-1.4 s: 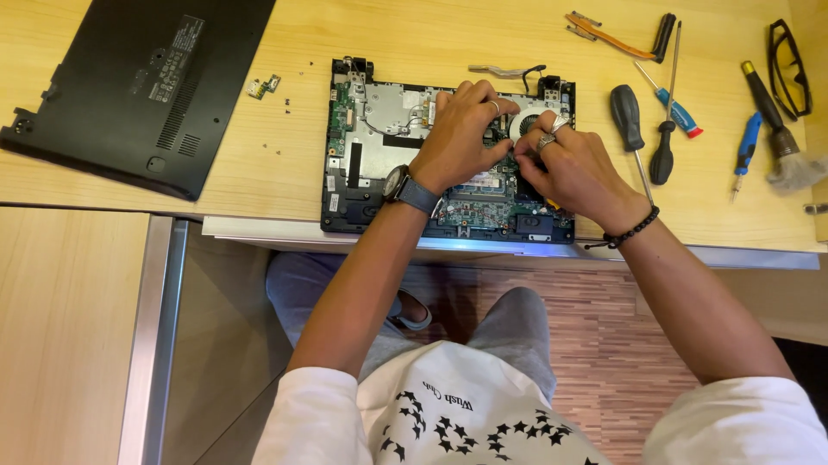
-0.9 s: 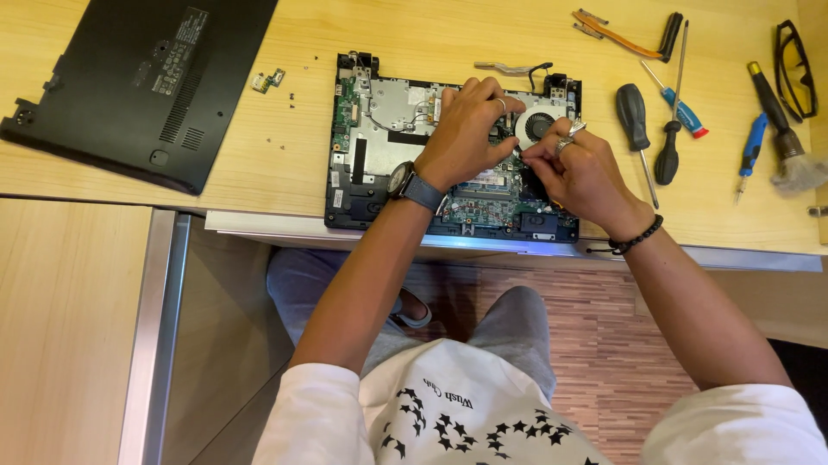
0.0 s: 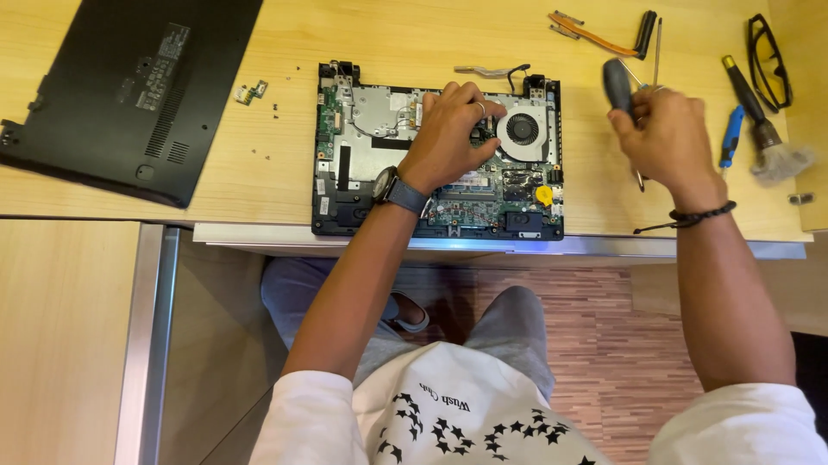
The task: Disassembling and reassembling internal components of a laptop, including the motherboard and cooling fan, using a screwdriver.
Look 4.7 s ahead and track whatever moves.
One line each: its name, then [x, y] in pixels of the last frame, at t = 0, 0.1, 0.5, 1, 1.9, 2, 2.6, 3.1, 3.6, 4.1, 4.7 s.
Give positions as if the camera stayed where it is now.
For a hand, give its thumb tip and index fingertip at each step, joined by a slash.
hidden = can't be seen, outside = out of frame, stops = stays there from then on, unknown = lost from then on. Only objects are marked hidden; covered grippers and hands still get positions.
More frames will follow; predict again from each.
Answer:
gray-handled screwdriver: [624, 108] [667, 56] [561, 74] [551, 76] [583, 85] stops
long black-handled screwdriver: [657, 71] [657, 71] [657, 71] [657, 71] [673, 121] [719, 97] [727, 75] [648, 51] [642, 51] [644, 47] [664, 40]
left hand: [500, 142]/[503, 111] [498, 142]/[503, 111] [499, 141]/[504, 114] [501, 142]/[504, 112] [499, 143]/[504, 113] [498, 143]/[504, 114] [500, 141]/[509, 129] [501, 151]/[513, 142] [499, 153]/[513, 145] [503, 159]/[506, 150] [509, 164]/[500, 156]
right hand: [612, 119]/[619, 111] [657, 60]/[649, 63] [545, 87]/[547, 71] [537, 90]/[537, 77] [665, 154]/[672, 152] [723, 119]/[731, 111] [685, 57]/[673, 50] [652, 25]/[634, 34] [642, 23]/[613, 41] [646, 17]/[629, 29] [666, 10]/[626, 41]

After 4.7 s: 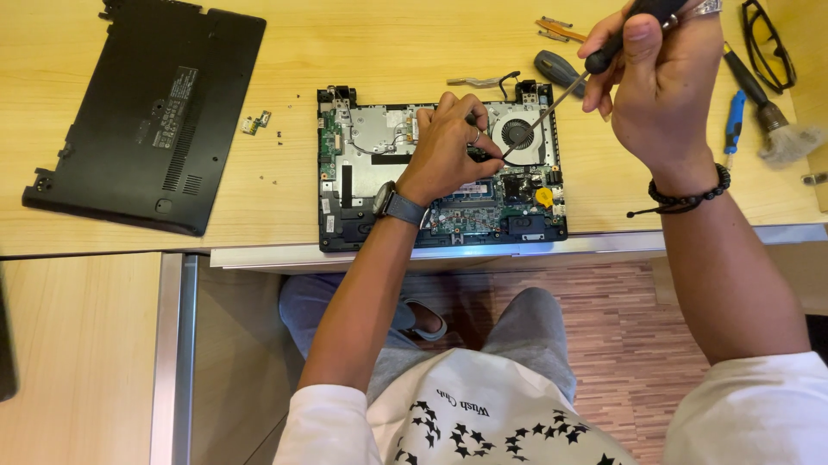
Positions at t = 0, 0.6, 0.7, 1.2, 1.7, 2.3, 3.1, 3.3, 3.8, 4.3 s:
long black-handled screwdriver: [596, 62] [748, 55] [786, 123] [766, 278] [787, 291] [784, 203] [608, 78] [587, 84] [576, 84] hidden
left hand: [507, 170]/[498, 162] [490, 122]/[488, 123] [479, 123]/[472, 127] [488, 220]/[487, 226] [491, 233]/[491, 244] [518, 181]/[529, 182] [511, 163]/[509, 163] [508, 162]/[507, 162] [527, 147]/[530, 137] [531, 136]/[538, 128]
right hand: [637, 14]/[604, 44] outside/[782, 28] outside/[803, 113] outside outside outside [607, 37]/[584, 44] [581, 48]/[562, 59] [551, 51]/[569, 54] unknown

